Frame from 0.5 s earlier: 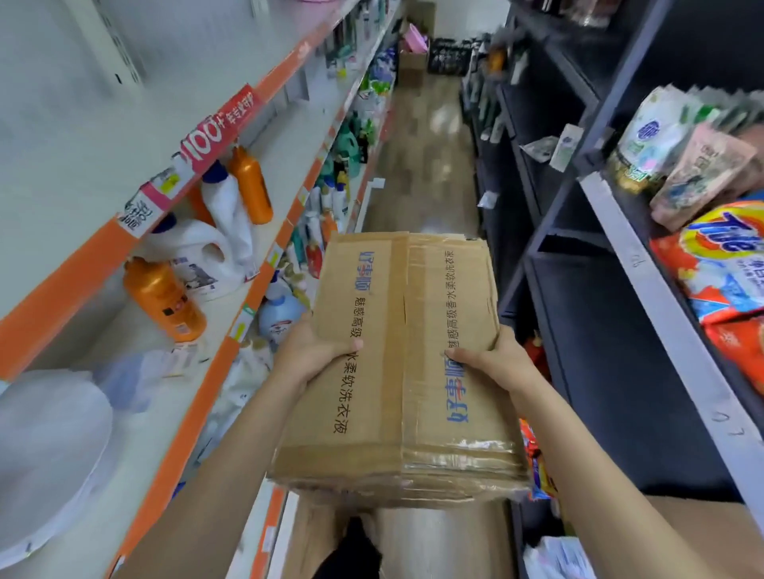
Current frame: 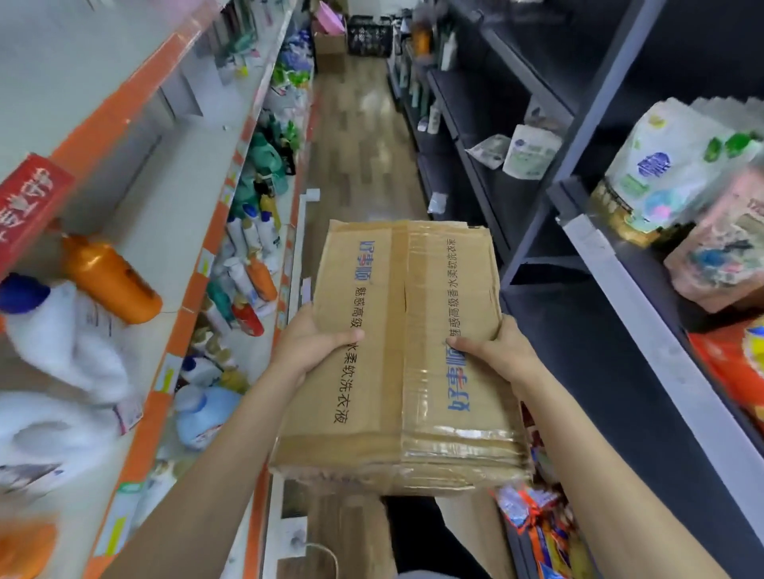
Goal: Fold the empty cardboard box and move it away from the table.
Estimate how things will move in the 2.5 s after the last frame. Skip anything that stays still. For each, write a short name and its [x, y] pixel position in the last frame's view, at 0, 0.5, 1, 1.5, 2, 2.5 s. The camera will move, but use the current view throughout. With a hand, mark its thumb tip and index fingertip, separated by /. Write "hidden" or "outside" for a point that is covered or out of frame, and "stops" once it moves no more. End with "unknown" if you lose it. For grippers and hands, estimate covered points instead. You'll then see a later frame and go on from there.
brown taped cardboard box: [406, 349] [389, 172] [376, 106] [371, 79] [372, 115] [375, 154]
left hand: [371, 331]/[344, 307] [368, 158]/[340, 158] [358, 96]/[341, 95] [356, 73]/[344, 70] [361, 107]/[348, 116] [363, 155]/[350, 150]
right hand: [449, 337]/[484, 315] [417, 166]/[441, 159] [396, 100]/[417, 102] [385, 75]/[404, 78] [383, 112]/[398, 114] [384, 154]/[395, 153]

